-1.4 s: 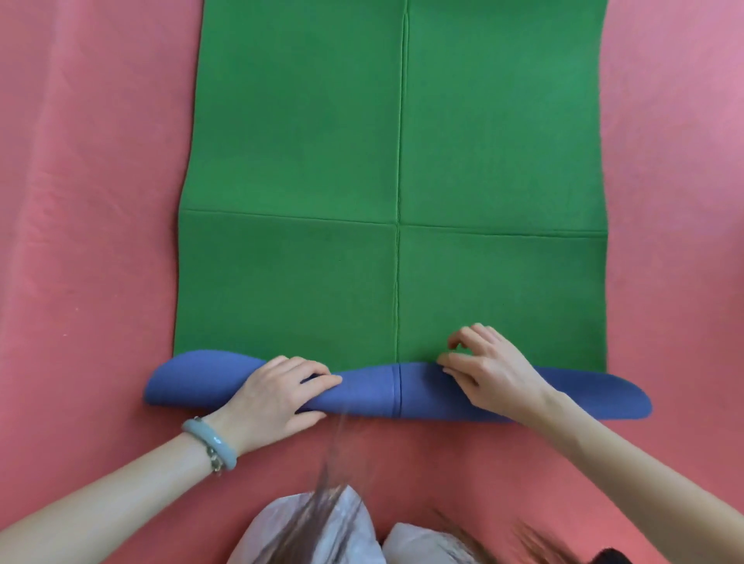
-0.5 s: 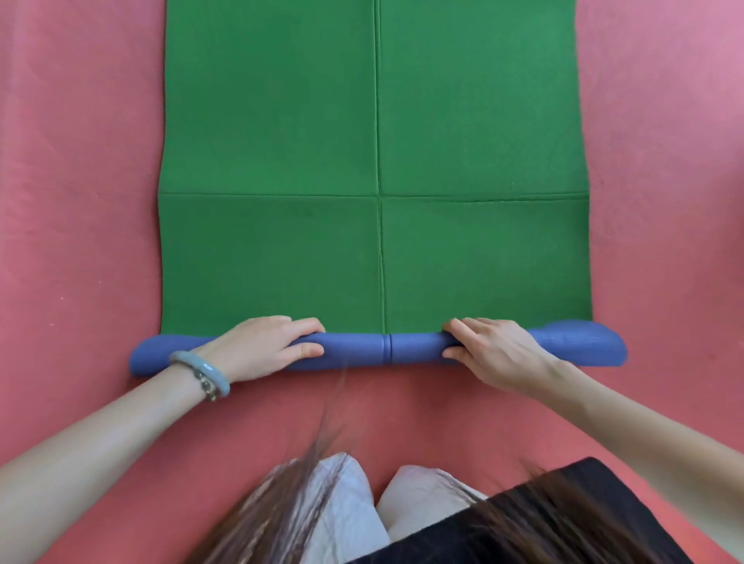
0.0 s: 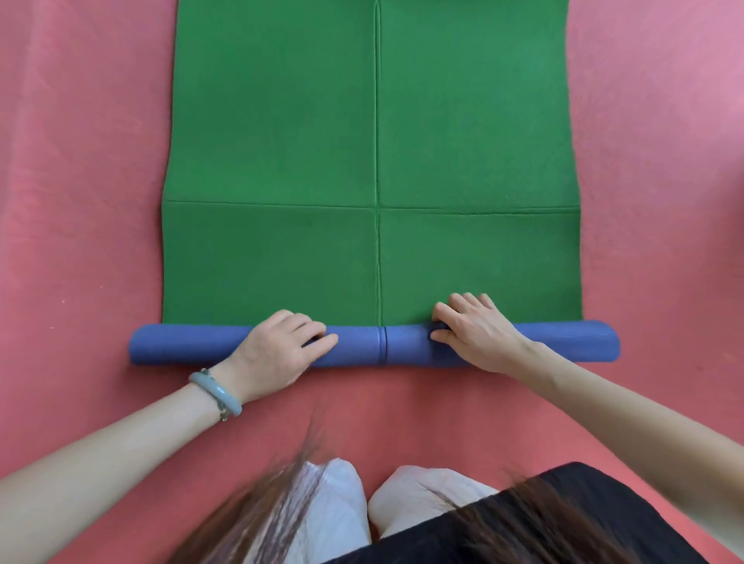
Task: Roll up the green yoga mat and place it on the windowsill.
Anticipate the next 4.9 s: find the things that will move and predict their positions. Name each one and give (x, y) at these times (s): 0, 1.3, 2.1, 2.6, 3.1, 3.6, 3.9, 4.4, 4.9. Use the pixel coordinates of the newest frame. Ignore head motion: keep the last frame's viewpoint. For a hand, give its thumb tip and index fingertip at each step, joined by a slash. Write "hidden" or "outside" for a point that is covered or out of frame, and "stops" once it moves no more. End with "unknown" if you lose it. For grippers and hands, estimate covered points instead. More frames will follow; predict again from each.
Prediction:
green and blue yoga mat: (382, 345) (382, 289) (381, 237) (381, 218) (380, 216) (381, 199) (382, 180) (381, 156) (380, 127)
left hand: (320, 343)/(329, 332) (331, 314)/(342, 286) (348, 269)/(340, 219) (343, 232)/(325, 190) (287, 224)/(326, 181) (341, 265)/(316, 182) (346, 203)/(321, 166) (347, 201)/(341, 126) (354, 134)/(355, 98)
right hand: (431, 332)/(446, 326) (419, 290)/(424, 265) (411, 231)/(421, 200) (419, 245)/(436, 195) (422, 252)/(436, 200) (418, 211)/(428, 175) (460, 236)/(439, 161) (447, 174)/(426, 127) (442, 152)/(427, 103)

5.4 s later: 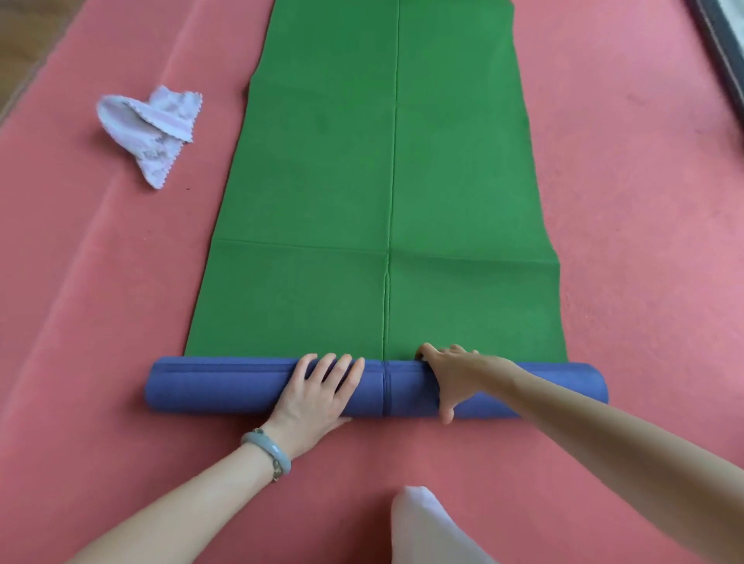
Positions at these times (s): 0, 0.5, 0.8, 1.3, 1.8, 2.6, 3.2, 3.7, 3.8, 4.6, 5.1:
green and blue yoga mat: (385, 387) (388, 369) (388, 358) (390, 335) (392, 307) (392, 276) (392, 271) (394, 251) (393, 249) (393, 243) (391, 243)
left hand: (346, 436)/(353, 359) (347, 387)/(365, 340) (350, 379)/(358, 318) (340, 376)/(342, 310) (342, 352)/(343, 288) (305, 286)/(324, 238) (306, 303)/(315, 235) (314, 272)/(320, 230) (320, 268)/(322, 226) (242, 233)/(194, 217) (232, 230)/(207, 222)
right hand: (444, 420)/(426, 360) (440, 393)/(431, 347) (430, 393)/(428, 341) (435, 367)/(427, 313) (444, 336)/(432, 286) (434, 309)/(414, 257) (435, 300)/(416, 256) (419, 285)/(415, 232) (415, 272)/(410, 228) (408, 274)/(405, 227) (396, 228)/(413, 221)

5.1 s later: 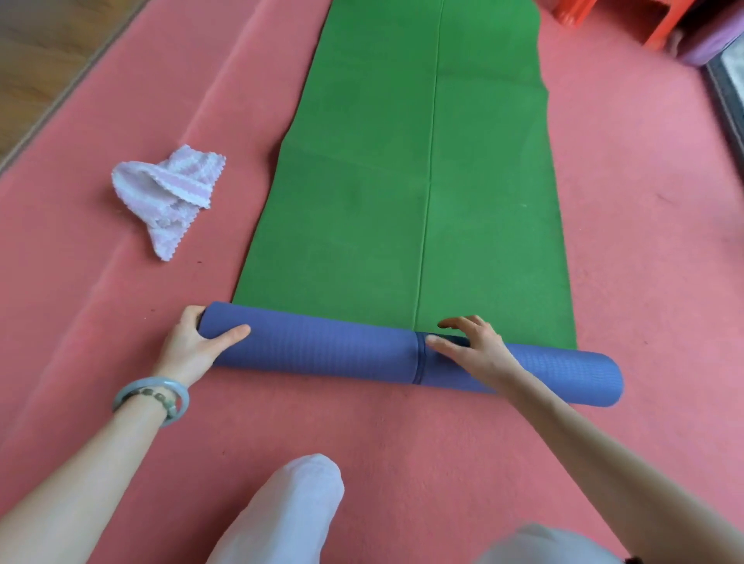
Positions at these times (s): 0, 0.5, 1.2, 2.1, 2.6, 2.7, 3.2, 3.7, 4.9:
green and blue yoga mat: (418, 357) (419, 358) (424, 356) (425, 344) (428, 319) (427, 314) (427, 280) (424, 257) (438, 211)
left hand: (247, 328)/(219, 312) (242, 325)/(221, 315) (239, 310)/(232, 312) (256, 288)/(231, 296) (399, 373)/(415, 300) (400, 354)/(421, 288) (405, 304)/(418, 245) (399, 278)/(421, 220) (406, 227)/(423, 179)
right hand: (426, 343)/(441, 327) (562, 346)/(610, 367) (572, 353)/(603, 365) (451, 419)/(460, 340) (460, 357)/(450, 291) (461, 352)/(453, 282) (441, 314)/(447, 251) (440, 290)/(455, 225) (472, 242)/(462, 187)

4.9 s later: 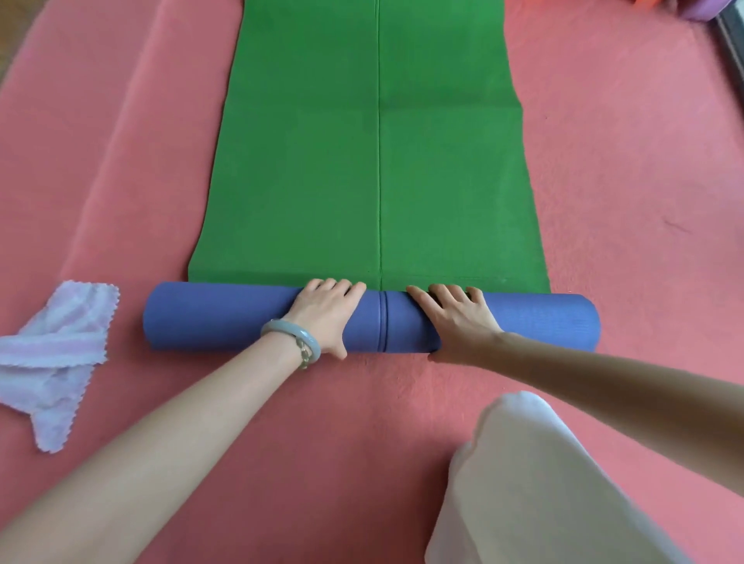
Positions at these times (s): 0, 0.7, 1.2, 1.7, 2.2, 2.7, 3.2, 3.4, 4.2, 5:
green and blue yoga mat: (384, 321) (382, 281) (383, 255) (382, 234) (383, 216) (383, 197) (385, 168) (385, 158) (384, 116) (383, 84)
left hand: (346, 350)/(360, 279) (369, 310)/(363, 246) (374, 297)/(352, 229) (346, 275)/(362, 210) (362, 239)/(374, 179) (351, 243)/(362, 170) (363, 179)/(362, 132) (341, 209)/(346, 131) (333, 161)/(341, 84) (337, 115)/(350, 60)
right hand: (430, 356)/(410, 284) (435, 321)/(417, 242) (437, 287)/(414, 226) (443, 262)/(421, 203) (433, 241)/(414, 193) (431, 202)/(417, 176) (420, 203)/(407, 142) (420, 182)/(405, 138) (415, 150)/(401, 91) (435, 103)/(438, 52)

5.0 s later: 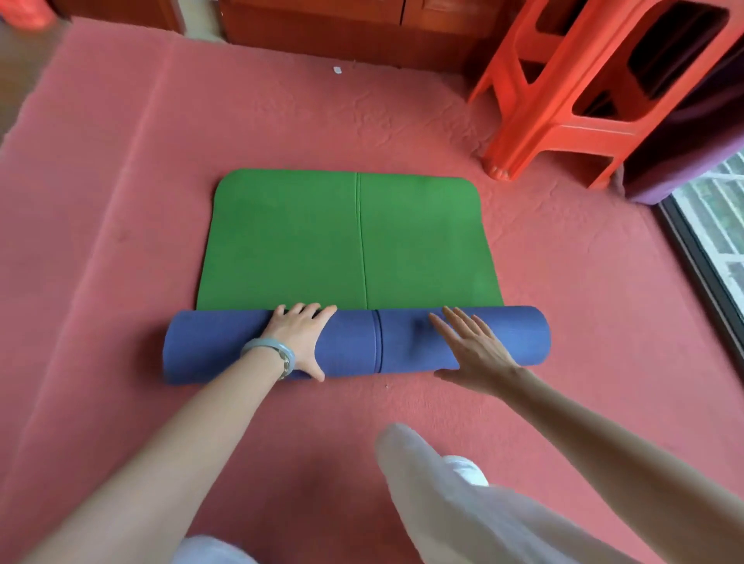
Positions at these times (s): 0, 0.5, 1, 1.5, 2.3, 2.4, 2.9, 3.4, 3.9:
green and blue yoga mat: (375, 341) (374, 314) (372, 288) (369, 263) (366, 229) (365, 225) (364, 198) (361, 178) (360, 163)
left hand: (325, 379)/(335, 302) (328, 373)/(324, 291) (337, 321)/(339, 257) (346, 314)/(336, 244) (340, 278)/(341, 205) (332, 279)/(336, 206) (340, 212)/(350, 176) (342, 219)/(338, 159) (346, 176)/(347, 143)
right hand: (435, 370)/(433, 309) (415, 346)/(400, 282) (412, 298)/(402, 249) (423, 291)/(400, 236) (416, 254)/(398, 205) (418, 245)/(397, 204) (414, 239)/(413, 187) (414, 193)/(399, 159) (386, 213)/(383, 210)

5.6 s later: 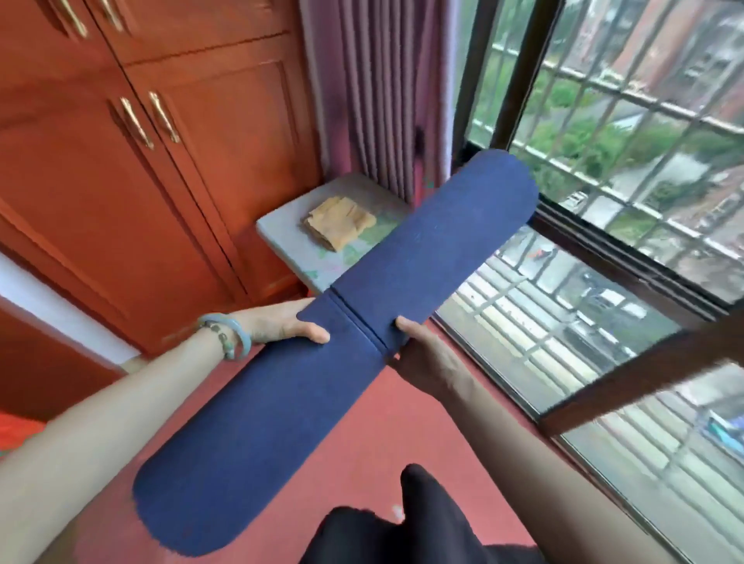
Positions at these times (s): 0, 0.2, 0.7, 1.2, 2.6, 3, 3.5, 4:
green and blue yoga mat: (358, 324) (443, 336) outside hidden hidden hidden hidden hidden
left hand: (337, 335)/(343, 308) (411, 351)/(431, 320) outside unknown
right hand: (390, 323)/(376, 304) (475, 340)/(459, 312) outside unknown

